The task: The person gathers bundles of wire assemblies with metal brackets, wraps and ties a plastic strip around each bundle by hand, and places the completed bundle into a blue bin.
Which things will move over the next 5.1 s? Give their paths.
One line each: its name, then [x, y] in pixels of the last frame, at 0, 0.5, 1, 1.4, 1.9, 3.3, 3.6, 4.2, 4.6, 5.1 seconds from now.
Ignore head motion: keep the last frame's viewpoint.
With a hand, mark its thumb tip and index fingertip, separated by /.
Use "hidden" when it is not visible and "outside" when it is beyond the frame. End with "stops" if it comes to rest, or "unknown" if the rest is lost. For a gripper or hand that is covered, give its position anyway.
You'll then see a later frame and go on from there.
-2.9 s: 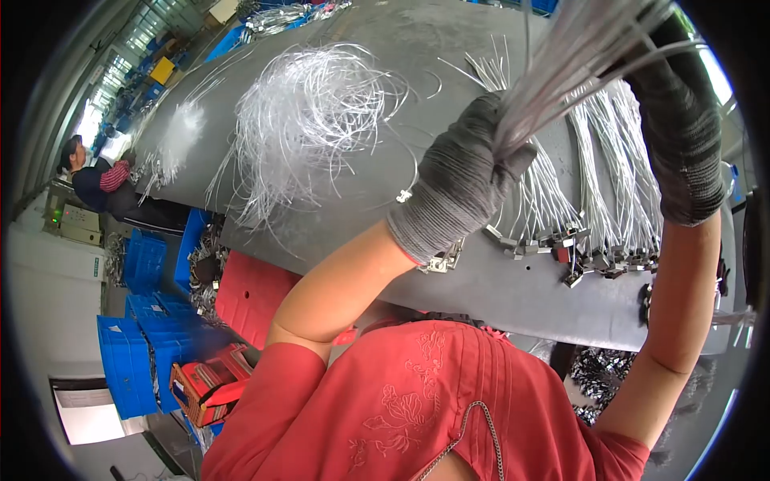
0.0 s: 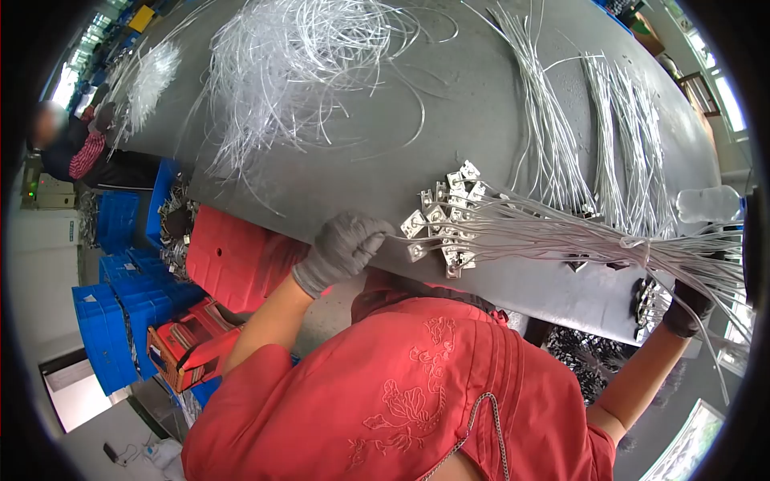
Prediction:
tied wire bundle with metal brackets: [608, 245] [600, 247] [603, 240] [610, 231] [609, 225] [612, 219] [618, 228] [634, 233] [597, 172] [574, 165]
left hand: [378, 238]/[385, 233] [375, 237]/[381, 226] [384, 258]/[390, 246] [404, 254]/[404, 248] [403, 266]/[397, 249] [466, 254]/[474, 241] [470, 241]/[474, 231] [493, 238]/[502, 230] [435, 224]/[444, 213] [423, 221]/[428, 211]

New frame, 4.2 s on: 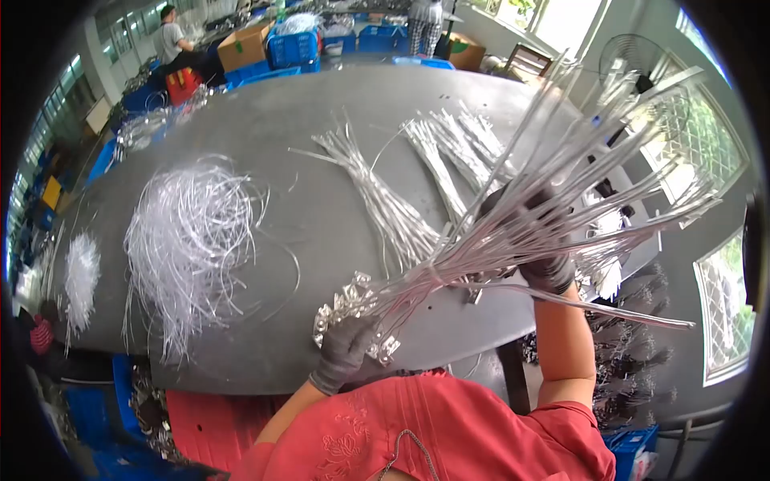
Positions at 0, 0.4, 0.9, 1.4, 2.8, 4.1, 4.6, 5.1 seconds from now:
tied wire bundle with metal brackets: [451, 265] [382, 257] [359, 268] [375, 255] [404, 270] [419, 268] [431, 270] [440, 264]
left hand: [370, 329]/[375, 320] [331, 340]/[333, 330] [326, 342]/[327, 333] [319, 347]/[324, 340] [330, 362]/[318, 351] [321, 354]/[322, 345] [330, 361]/[326, 349] [343, 357]/[339, 352]
right hand: [510, 210]/[501, 202] [424, 219]/[417, 174] [482, 106]/[463, 88] [496, 83]/[487, 48] [556, 98]/[525, 87] [582, 113]/[549, 94] [583, 114]/[552, 94] [597, 128]/[564, 100]

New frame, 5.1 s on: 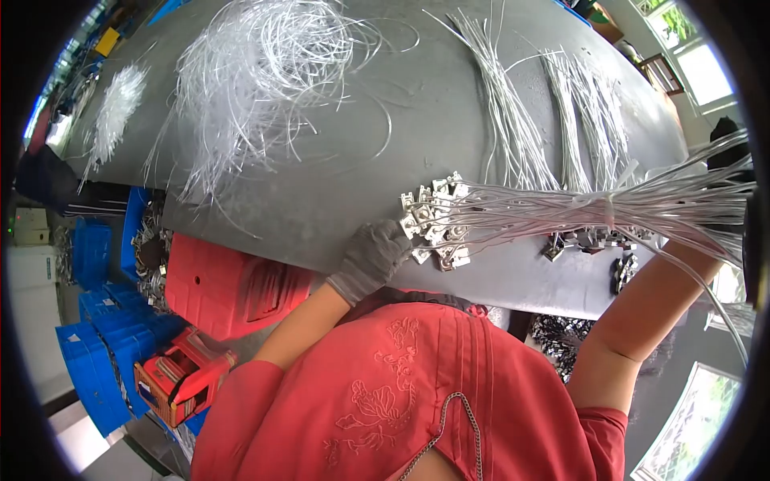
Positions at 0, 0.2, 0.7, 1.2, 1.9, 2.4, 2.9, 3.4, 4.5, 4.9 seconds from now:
tied wire bundle with metal brackets: [590, 210] [587, 207] [584, 200] [569, 196] [540, 164] [497, 138] [531, 128] [585, 110] [574, 123] [565, 131]
left hand: [405, 254]/[403, 247] [406, 253]/[403, 247] [402, 246]/[398, 241] [380, 230]/[382, 217] [413, 219]/[407, 191] [488, 226]/[476, 172] [492, 227]/[493, 176] [491, 226]/[512, 170] [515, 181]/[498, 138] [511, 201]/[514, 169]

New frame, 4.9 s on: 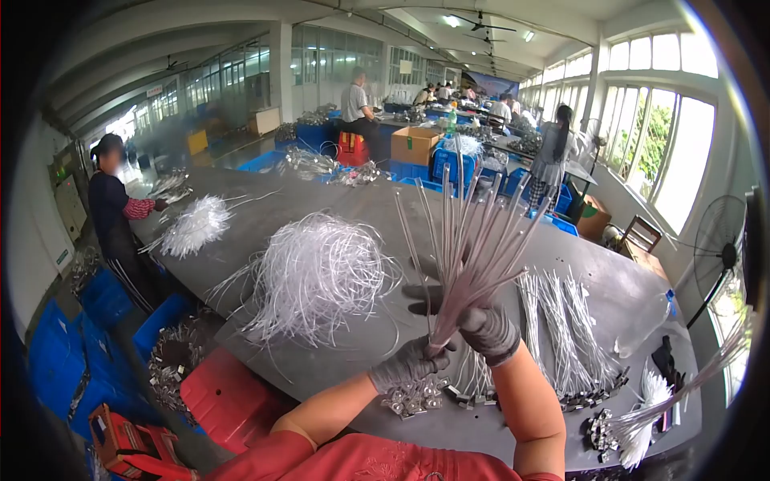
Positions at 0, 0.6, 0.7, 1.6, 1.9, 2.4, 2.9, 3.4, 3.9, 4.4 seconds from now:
tied wire bundle with metal brackets: [448, 319] [444, 312] [445, 314] [449, 322] [444, 322] [442, 324] [449, 323] [449, 318] [449, 320] [432, 310]
left hand: [448, 363]/[451, 348] [445, 362]/[449, 350] [446, 363]/[450, 351] [448, 358]/[449, 340] [447, 357]/[448, 341] [443, 361]/[441, 342] [449, 360]/[443, 346] [449, 358]/[443, 346] [449, 359]/[440, 345] [429, 363]/[432, 347]
right hand: [471, 316]/[439, 255] [455, 290]/[435, 276] [457, 295]/[438, 276] [521, 260]/[530, 239] [550, 248]/[537, 242] [535, 258]/[543, 235] [506, 260]/[501, 252] [562, 222]/[529, 237] [537, 244]/[549, 214] [419, 297]/[414, 274]

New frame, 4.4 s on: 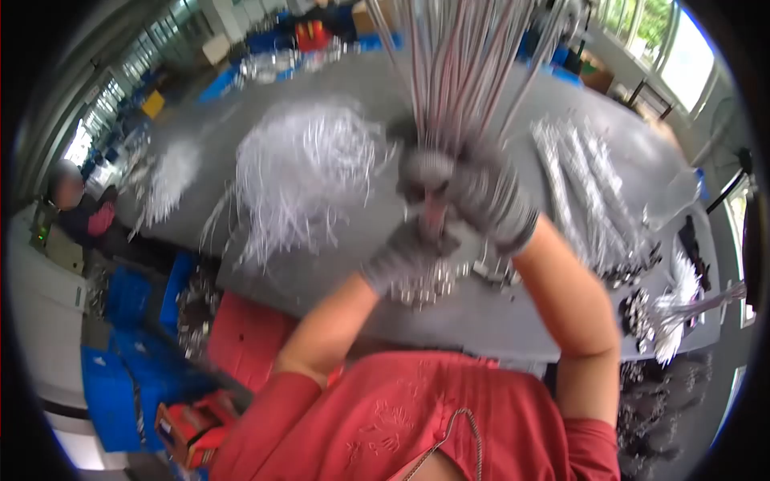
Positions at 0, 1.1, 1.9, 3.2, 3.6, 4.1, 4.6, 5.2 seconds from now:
tied wire bundle with metal brackets: [438, 180] [358, 189] [519, 334] [524, 462] [530, 454] stops
tied wire bundle with metal brackets: [686, 310] [686, 310] [686, 310] [686, 310] [686, 310] [709, 311] [699, 407] [586, 466]
left hand: [449, 249]/[448, 228] [435, 235]/[429, 220] [524, 394]/[529, 389] [527, 378]/[549, 370] [530, 381]/[552, 371] [530, 381]/[543, 364] [527, 384]/[541, 370] [525, 384]/[540, 373]
right hand: [408, 167]/[395, 131] [440, 280]/[458, 246] [642, 371]/[695, 300] [545, 465]/[545, 470] [562, 436]/[559, 433] [708, 295]/[711, 289] [701, 395]/[703, 394] [591, 461]/[594, 463]

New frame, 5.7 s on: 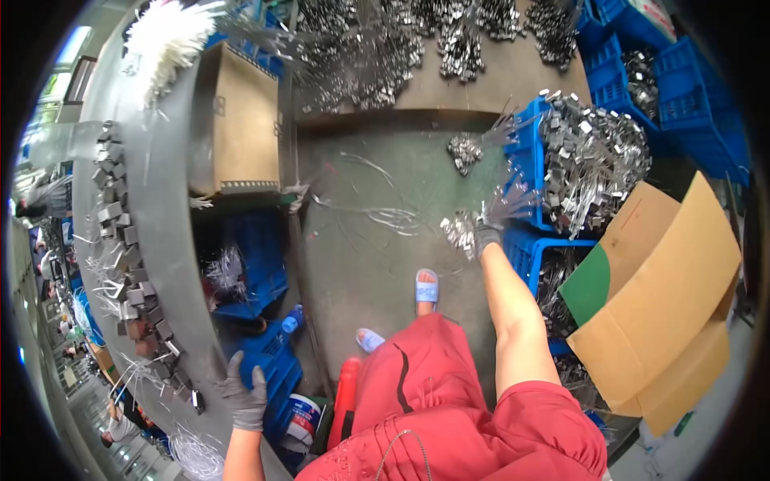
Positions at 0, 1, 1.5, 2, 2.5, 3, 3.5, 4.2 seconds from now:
tied wire bundle with metal brackets: [487, 219] [475, 201] [475, 201] hidden hidden hidden hidden hidden
loose wire bundle with metal brackets: [150, 370] [150, 370] [150, 370] [147, 376] [157, 402] [151, 426] [162, 450] [133, 480]
left hand: [253, 371]/[237, 355] [240, 385]/[218, 373] [214, 457]/[200, 452] [168, 422]/[171, 411] [145, 403]/[154, 400] [143, 429]/[148, 423] [156, 453]/[160, 446] outside/[126, 471]
right hand: [468, 214]/[477, 210] [164, 472]/[143, 453] outside [147, 381]/[139, 353] [163, 412]/[164, 402] [104, 350]/[98, 346] [89, 294]/[90, 285] outside/[116, 476]

